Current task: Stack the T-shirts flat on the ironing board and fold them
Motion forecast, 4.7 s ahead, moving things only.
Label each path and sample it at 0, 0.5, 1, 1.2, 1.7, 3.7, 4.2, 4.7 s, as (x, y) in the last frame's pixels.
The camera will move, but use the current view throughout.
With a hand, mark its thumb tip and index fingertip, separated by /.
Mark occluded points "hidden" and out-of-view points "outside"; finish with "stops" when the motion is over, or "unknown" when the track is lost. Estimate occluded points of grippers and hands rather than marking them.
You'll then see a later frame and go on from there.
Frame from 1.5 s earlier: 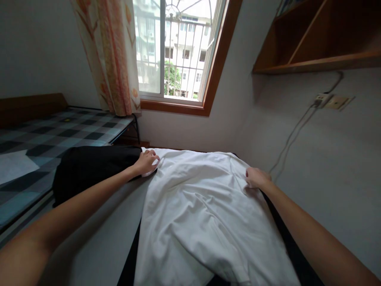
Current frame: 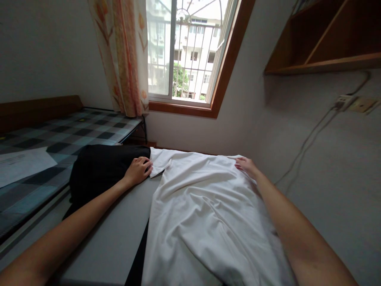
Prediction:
white T-shirt: (210, 213) (206, 200) (207, 205) (206, 206) (207, 212) (219, 232) (225, 226) (219, 228)
left hand: (152, 168)/(153, 166) (152, 168)/(153, 167) (152, 167)/(152, 161) (150, 160)/(153, 158) (154, 162)/(154, 160) (146, 237)/(157, 187) (137, 239)/(158, 204) (129, 277)/(153, 244)

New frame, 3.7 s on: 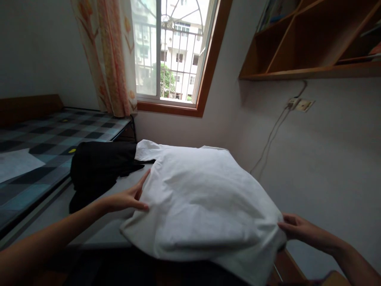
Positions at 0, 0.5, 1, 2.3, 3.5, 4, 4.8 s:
white T-shirt: (204, 200) (208, 195) (204, 196) (198, 193) stops
left hand: (148, 207)/(153, 173) (143, 204)/(155, 184) (137, 233)/(153, 216) (177, 188)/(176, 174) (160, 161)/(159, 159) (160, 162)/(160, 158) (138, 162)/(142, 147)
right hand: (277, 223)/(271, 226) (290, 215)/(278, 209) unknown

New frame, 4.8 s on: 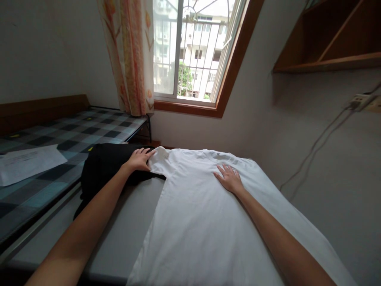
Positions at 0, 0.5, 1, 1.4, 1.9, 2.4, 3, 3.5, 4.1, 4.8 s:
white T-shirt: (214, 211) (213, 210) (213, 210) (213, 209) (211, 210) (211, 211) (211, 209) (211, 209) (211, 210) (206, 208)
black Nike T-shirt: (108, 162) (110, 163) (111, 164) (111, 164) (111, 164) (115, 159) (126, 162) stops
left hand: (149, 167)/(155, 151) (134, 142)/(131, 136) (158, 158)/(161, 157) (169, 167)/(168, 159) (163, 152)/(164, 151) (148, 133)/(149, 133) (162, 151)/(157, 151) (157, 152)/(156, 149) (164, 148)/(165, 147) (189, 170)/(186, 160)

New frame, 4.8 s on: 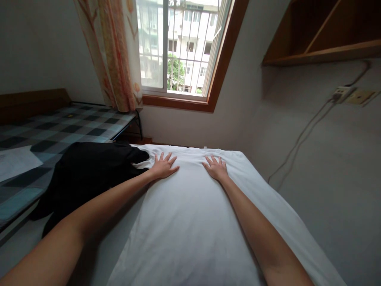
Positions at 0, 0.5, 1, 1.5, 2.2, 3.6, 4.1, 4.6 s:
white T-shirt: (196, 205) (198, 205) (203, 249) stops
black Nike T-shirt: (95, 167) (95, 167) (95, 167) (95, 167) (93, 169) (167, 157) (189, 166) (207, 188)
left hand: (179, 167)/(177, 157) (172, 166)/(173, 164) (172, 168)/(171, 160) (170, 168)/(170, 159) (114, 144)/(107, 140) unknown
right hand: (202, 163)/(206, 157) (204, 161)/(207, 157) (194, 165)/(197, 159) (195, 165)/(197, 159) (196, 165)/(197, 160) (234, 134)/(218, 145) (249, 148)/(258, 155) (205, 145)/(203, 141)

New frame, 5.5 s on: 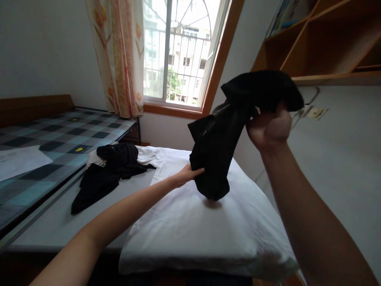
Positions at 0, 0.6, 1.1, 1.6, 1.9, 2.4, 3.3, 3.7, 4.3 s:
black Nike T-shirt: (223, 131) (205, 181) (201, 180) (200, 178) (198, 178) (201, 177) (198, 175) (196, 179) (226, 149)
left hand: (207, 170)/(206, 166) (174, 177)/(179, 171) (160, 167)/(164, 165) (161, 177)/(164, 165) (162, 178)/(171, 167) (164, 167)/(170, 167) (155, 161)/(159, 158) (158, 161)/(161, 159) (168, 125)/(174, 117)
right hand: (280, 94)/(256, 92) (234, 182)/(233, 179) (229, 181)/(224, 178) (231, 177)/(229, 168) (223, 187)/(223, 170) (230, 170)/(230, 173) (223, 174)/(219, 171) (216, 193)/(215, 191) (286, 122)/(280, 121)

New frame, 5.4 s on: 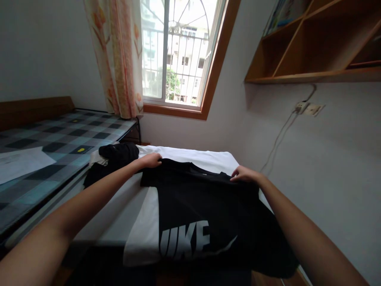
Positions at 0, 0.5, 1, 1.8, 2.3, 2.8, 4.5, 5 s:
black Nike T-shirt: (208, 214) (217, 193) (196, 207) (194, 197) stops
left hand: (163, 164)/(161, 165) (155, 118)/(159, 118) (161, 150)/(163, 149) (170, 149)/(168, 143) (171, 155)/(168, 150) stops

